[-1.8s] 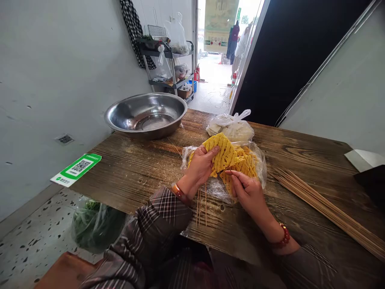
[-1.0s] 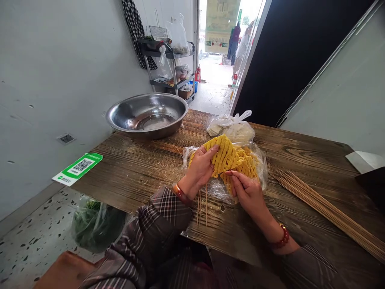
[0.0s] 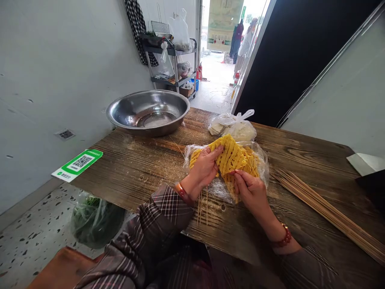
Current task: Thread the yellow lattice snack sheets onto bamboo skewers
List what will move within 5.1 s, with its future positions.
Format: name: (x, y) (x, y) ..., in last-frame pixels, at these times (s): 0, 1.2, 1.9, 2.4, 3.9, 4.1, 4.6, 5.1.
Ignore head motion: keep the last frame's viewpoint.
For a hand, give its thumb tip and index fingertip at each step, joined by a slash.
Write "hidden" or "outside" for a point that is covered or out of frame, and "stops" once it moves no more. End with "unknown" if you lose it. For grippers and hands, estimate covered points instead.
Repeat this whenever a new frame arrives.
yellow lattice snack sheet: (228, 154) (227, 155) (229, 155) (226, 166) (211, 160) (217, 156) (197, 154) (197, 154)
bamboo skewer: (232, 170) (231, 171) (232, 161) (229, 176) (208, 173) (211, 176) hidden hidden
clear plastic bag of lattice sheets: (227, 173) (227, 173) (227, 173) (231, 170) (230, 163) (235, 164) (231, 158) (235, 167)
left hand: (227, 146)/(228, 144) (225, 146)/(226, 143) (218, 138)/(216, 134) (207, 149)/(202, 135) (203, 144)/(206, 139) (218, 151)/(224, 148) (221, 159)/(221, 158) (224, 155)/(225, 153)
right hand: (235, 175)/(229, 178) (234, 176)/(228, 176) (238, 173)/(233, 177) (233, 183)/(230, 189) (205, 174)/(206, 182) (209, 173)/(209, 173) (234, 170)/(230, 167) (271, 171)/(271, 171)

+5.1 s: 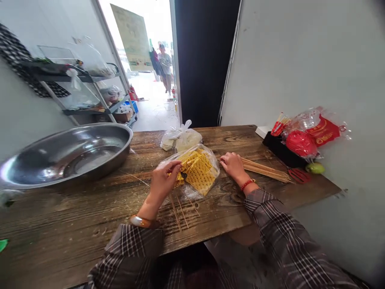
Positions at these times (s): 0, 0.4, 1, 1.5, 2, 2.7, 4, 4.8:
yellow lattice snack sheet: (201, 174) (201, 174) (201, 174) (201, 174) (201, 174) (204, 172) (201, 164) (182, 160)
bamboo skewer: hidden hidden hidden (209, 147) (217, 143) (207, 151) (209, 156) (202, 166)
left hand: (181, 165)/(182, 164) (179, 167)/(182, 166) (179, 167)/(182, 166) (181, 166)/(183, 166) (192, 176)/(189, 175) (198, 174)/(194, 174) (203, 166)/(203, 163) (184, 159)/(183, 155)
right hand: (221, 161)/(221, 161) (220, 160)/(221, 161) (225, 160)/(226, 161) (215, 149)/(211, 147) (225, 146)/(219, 143) (211, 156)/(206, 154) (211, 158)/(207, 157) (208, 168)/(203, 167)

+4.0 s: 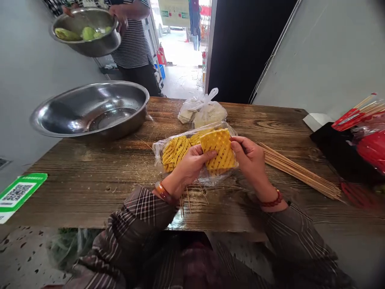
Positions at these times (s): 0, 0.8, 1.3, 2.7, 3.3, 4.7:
yellow lattice snack sheet: (218, 149) (197, 138) (196, 137) (201, 136) (202, 137) (205, 137)
bamboo skewer: (230, 140) (218, 151) (210, 150) (208, 149) (209, 150) (211, 153)
left hand: (219, 152)/(220, 147) (197, 137)/(197, 132) (199, 139)/(197, 132) (206, 148)/(203, 132) (207, 149)/(204, 133) (210, 151)/(204, 136)
right hand: (232, 143)/(228, 140) (225, 156)/(219, 154) (218, 161)/(208, 153) (219, 163)/(207, 151) (218, 163)/(206, 153) (216, 161)/(209, 155)

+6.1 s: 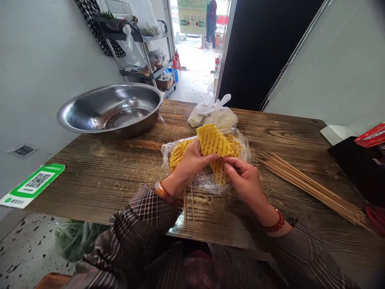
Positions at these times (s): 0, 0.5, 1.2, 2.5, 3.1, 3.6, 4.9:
left hand: (222, 156)/(214, 142) (224, 157)/(216, 142) (221, 153)/(215, 144) (221, 152)/(215, 142) (222, 154)/(216, 146) (219, 150)/(218, 143) (214, 146)/(213, 136)

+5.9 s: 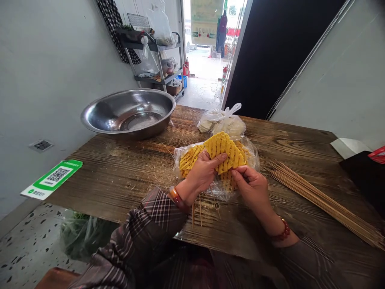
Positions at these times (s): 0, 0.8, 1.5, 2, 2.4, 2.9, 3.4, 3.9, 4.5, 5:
left hand: (231, 155)/(229, 148) (225, 150)/(224, 142) (227, 151)/(227, 145) (222, 146)/(223, 142) (220, 145)/(221, 141) (219, 144)/(222, 141) (223, 148)/(226, 145) (221, 146)/(222, 141) (219, 145)/(220, 140) (222, 148)/(223, 143)

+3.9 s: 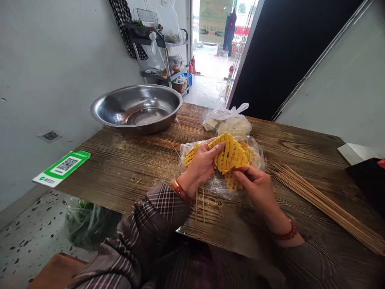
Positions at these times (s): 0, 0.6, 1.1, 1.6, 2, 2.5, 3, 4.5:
yellow lattice snack sheet: (229, 153) (223, 152) (228, 154) (226, 152) (235, 148) (207, 161) (182, 161) (202, 170)
bamboo skewer: (233, 169) (232, 167) (235, 168) (232, 165) (239, 159) (231, 169) (205, 167) hidden
left hand: (228, 144)/(229, 139) (227, 142)/(228, 138) (230, 145)/(230, 141) (224, 141)/(223, 135) (213, 130)/(212, 124) (197, 148)/(199, 137) (193, 139)/(195, 143) (211, 148)/(214, 145)
right hand: (233, 172)/(232, 174) (235, 171)/(231, 171) (235, 171)/(233, 175) (233, 172)/(230, 169) (243, 168)/(240, 164) (235, 178)/(232, 174) (206, 170)/(206, 170) (271, 171)/(266, 166)

